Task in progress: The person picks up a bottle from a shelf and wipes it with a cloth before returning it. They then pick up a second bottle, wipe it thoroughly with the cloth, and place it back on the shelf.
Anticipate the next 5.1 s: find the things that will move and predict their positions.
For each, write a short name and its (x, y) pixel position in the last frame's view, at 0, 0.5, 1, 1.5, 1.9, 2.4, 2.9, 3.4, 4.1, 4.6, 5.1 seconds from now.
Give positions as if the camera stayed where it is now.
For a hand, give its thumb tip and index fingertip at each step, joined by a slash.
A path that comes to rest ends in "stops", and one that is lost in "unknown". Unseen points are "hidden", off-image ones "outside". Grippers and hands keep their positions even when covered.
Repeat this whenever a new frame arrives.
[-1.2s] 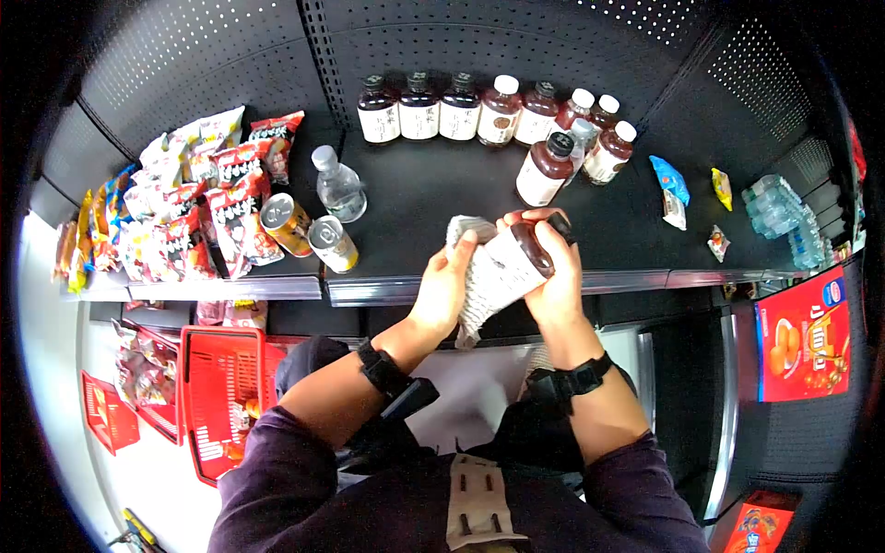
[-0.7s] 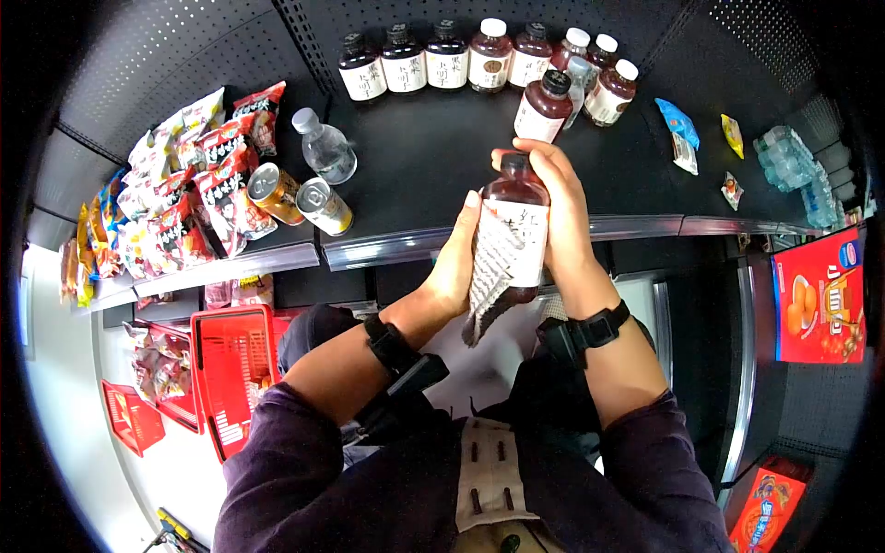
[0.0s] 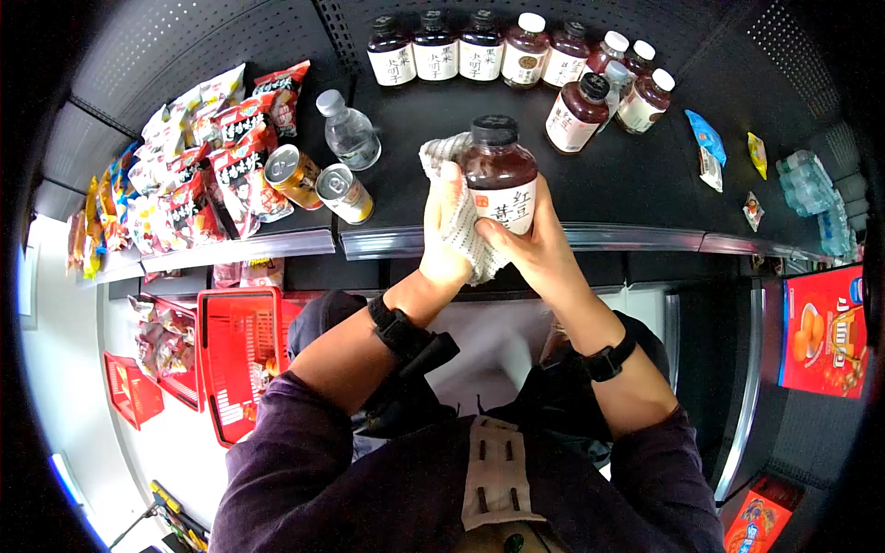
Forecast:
dark red drink bottle with black cap and pale label: (499, 185) (492, 214) (477, 214) (484, 217) (491, 225) (479, 196) (479, 164) (484, 154) (469, 155) (465, 184) (464, 164)
white and gray striped cloth: (458, 207) (442, 189) (434, 194) (444, 205) (446, 197) (432, 181) (454, 182) (466, 200) (448, 165) (423, 167) (419, 162)
left hand: (444, 167)/(488, 152) (441, 151)/(471, 145) (412, 135)/(427, 150) (430, 153)/(445, 154) (437, 169)/(479, 166) (420, 142)/(450, 160) (464, 156)/(452, 121) (460, 167)/(485, 142) (445, 122)/(457, 115) (428, 140)/(445, 140) (408, 114)/(427, 114)
right hand: (475, 227)/(506, 162) (472, 252)/(493, 178) (495, 235)/(480, 177) (508, 229)/(488, 184) (474, 275)/(479, 193) (478, 221)/(486, 158) (462, 201)/(490, 140) (482, 196)/(483, 145) (469, 192)/(483, 131) (475, 196)/(458, 170) (472, 214)/(477, 144)

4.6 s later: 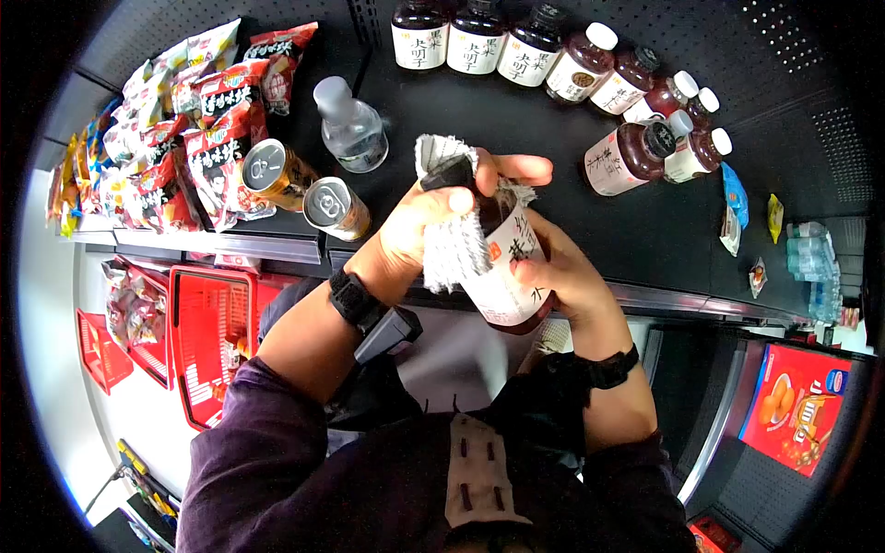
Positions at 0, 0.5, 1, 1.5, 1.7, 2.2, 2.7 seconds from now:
dark red drink bottle with black cap and pale label: (498, 252) (497, 215) (505, 209) (525, 201) (564, 231) (600, 278) (602, 276)
white and gray striped cloth: (451, 228) (441, 200) (481, 239) (502, 283) (523, 280) (542, 296) (536, 342)
left hand: (466, 197)/(484, 190) (437, 133)/(462, 137) (448, 180)/(528, 158) (544, 274)/(524, 189) (561, 309)/(541, 194) (563, 351)/(563, 234) (566, 333)/(573, 242)
right hand: (508, 271)/(485, 212) (495, 281)/(515, 187) (476, 290)/(544, 203) (533, 297)/(570, 187) (586, 286)/(604, 182) (656, 255)/(629, 220) (675, 242)/(609, 219)

